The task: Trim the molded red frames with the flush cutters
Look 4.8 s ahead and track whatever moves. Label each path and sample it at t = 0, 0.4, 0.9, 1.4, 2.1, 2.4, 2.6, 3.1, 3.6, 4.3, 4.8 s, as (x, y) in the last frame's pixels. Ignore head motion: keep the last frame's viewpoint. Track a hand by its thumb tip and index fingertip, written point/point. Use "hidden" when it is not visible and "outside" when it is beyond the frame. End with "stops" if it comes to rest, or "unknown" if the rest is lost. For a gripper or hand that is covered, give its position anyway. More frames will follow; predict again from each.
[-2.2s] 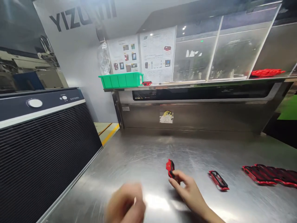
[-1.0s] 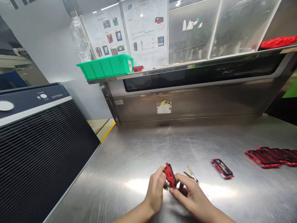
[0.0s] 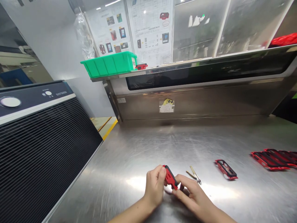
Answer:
red and black molded frame: (170, 177) (171, 178) (174, 177) (175, 184) (175, 184) (179, 187) (180, 188) (180, 188) (180, 188) (179, 187) (175, 184)
left hand: (165, 167)/(166, 183) (164, 166)/(166, 182) (170, 175)/(173, 168) (174, 173)/(175, 197) (175, 174)/(176, 197) (167, 170)/(167, 182) (173, 177)/(173, 191) (175, 181)/(174, 193) (174, 182)/(175, 192) (175, 182)/(174, 191) (172, 176)/(171, 188)
right hand: (172, 190)/(171, 193) (172, 191)/(171, 194) (174, 186)/(178, 190) (177, 176)/(179, 189) (176, 176)/(179, 188) (176, 175)/(180, 189) (177, 175)/(181, 189) (175, 177)/(182, 189) (176, 176)/(182, 190) (176, 177)/(181, 189) (176, 176)/(179, 191)

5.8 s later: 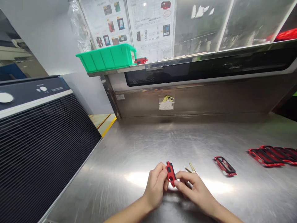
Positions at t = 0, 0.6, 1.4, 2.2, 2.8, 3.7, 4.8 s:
red and black molded frame: (171, 174) (172, 175) (174, 181) (175, 181) (177, 175) (162, 172) (165, 179)
flush cutters with yellow handle: (191, 169) (191, 169) (191, 169) (191, 169) (191, 169) (187, 165) (170, 163)
left hand: (167, 168)/(167, 180) (167, 167)/(166, 176) (171, 173)/(170, 186) (169, 168)/(164, 184) (184, 195)/(171, 161) (161, 160)/(167, 171) (168, 170)/(173, 177)
right hand: (172, 181)/(172, 189) (173, 179)/(177, 190) (178, 167)/(186, 184) (178, 167)/(184, 183) (180, 164)/(184, 183) (185, 168)/(186, 168) (182, 168)/(178, 157)

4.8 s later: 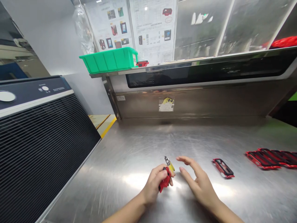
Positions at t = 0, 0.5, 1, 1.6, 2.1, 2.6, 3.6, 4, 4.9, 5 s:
flush cutters with yellow handle: (169, 164) (176, 169) (176, 169) (176, 169) (178, 172) (173, 177) (171, 181) (177, 177) (175, 173) (175, 173)
left hand: (168, 171)/(172, 178) (171, 170)/(176, 177) (172, 170)/(173, 177) (165, 162)/(171, 171) (160, 159)/(169, 173) (162, 162)/(169, 179) (166, 163)/(172, 180) (165, 164)/(170, 183) (165, 166)/(171, 185) (166, 167)/(171, 187)
right hand: (181, 169)/(178, 158) (176, 171)/(174, 170) (175, 175)/(172, 175) (174, 170)/(175, 179) (176, 175)/(172, 166) (173, 185)/(169, 174) (171, 188)/(166, 182) (175, 178)/(171, 176) (175, 171)/(169, 167) (176, 172)/(169, 175)

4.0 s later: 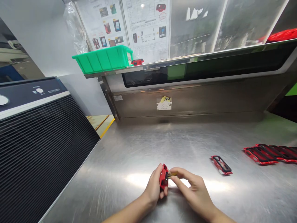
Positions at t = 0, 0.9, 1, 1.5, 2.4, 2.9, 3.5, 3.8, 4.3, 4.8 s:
red and black molded frame: (164, 177) (162, 179) (163, 180) (164, 182) (162, 176) (147, 160) (142, 162) (139, 163) stops
red and black molded frame: (221, 165) (221, 165) (221, 165) (221, 165) (221, 165) (203, 168) (177, 172) (175, 178) (173, 177) (172, 175)
flush cutters with yellow handle: (173, 177) (169, 171) stops
left hand: (162, 163)/(168, 182) (163, 165)/(169, 184) (163, 166)/(169, 186) (165, 169)/(171, 190) (162, 162)/(166, 178) (149, 158)/(145, 164) (149, 156)/(145, 153) (171, 172)/(171, 185) (168, 168)/(171, 185) (167, 171)/(169, 165)
right hand: (172, 177)/(169, 175) (173, 170)/(167, 166) (174, 171)/(167, 174) (173, 174)/(171, 185) (177, 168)/(172, 166) (222, 164)/(211, 152) (177, 168)/(178, 158) (175, 173)/(174, 166) (175, 173)/(172, 169) (175, 176)/(171, 161)

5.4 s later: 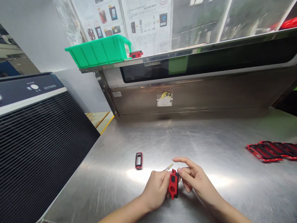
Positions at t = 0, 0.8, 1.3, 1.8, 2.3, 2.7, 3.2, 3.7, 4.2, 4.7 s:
red and black molded frame: (174, 184) (169, 178) (170, 166) (170, 170) (170, 170) (168, 175) (166, 178) (170, 174) (168, 171) (158, 170)
flush cutters with yellow handle: (168, 168) (168, 168) (168, 168) (168, 168) (168, 168) (168, 168) (168, 168) (168, 168) (172, 169) (175, 170)
left hand: (171, 170)/(172, 192) (173, 172)/(171, 190) (159, 163)/(167, 169) (161, 161)/(166, 175) (157, 160)/(161, 172) (173, 173)/(170, 181) (165, 163)/(173, 185) (178, 182)/(172, 168) (173, 173)/(169, 169) (157, 157)/(161, 172)
right hand: (176, 167)/(171, 162) (175, 171)/(169, 167) (177, 168)/(173, 169) (177, 164)/(179, 179) (177, 162)/(180, 177) (176, 166)/(179, 183) (175, 169)/(179, 183) (182, 169)/(183, 181) (175, 175)/(172, 170) (178, 173)/(177, 166)

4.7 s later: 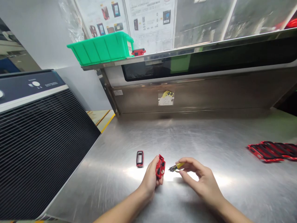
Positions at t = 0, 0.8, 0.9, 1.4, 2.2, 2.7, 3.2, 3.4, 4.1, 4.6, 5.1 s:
red and black molded frame: (160, 167) (166, 172) (166, 172) (166, 173) (165, 172) (165, 172) (166, 174) (167, 176) (168, 179) (171, 184) (150, 158)
flush cutters with yellow handle: (176, 168) (173, 175) (173, 176) (172, 178) (173, 172) (178, 168) hidden hidden hidden hidden (173, 171)
left hand: (159, 155)/(162, 170) (165, 160)/(166, 173) (165, 161)/(166, 173) (166, 161)/(166, 173) (164, 160)/(167, 173) (164, 160)/(167, 176) (165, 161)/(172, 179) (165, 162)/(174, 181) (166, 163)/(174, 186) (172, 166)/(177, 191) (152, 158)/(147, 160)
right hand: (179, 171)/(178, 164) (174, 182)/(171, 175) (174, 182)/(171, 175) (173, 182)/(167, 178) (177, 172)/(173, 171) (177, 167)/(175, 164) (175, 169)/(166, 170) (176, 170)/(167, 170) (177, 174)/(167, 170) (175, 169)/(173, 180) (178, 168)/(174, 165)

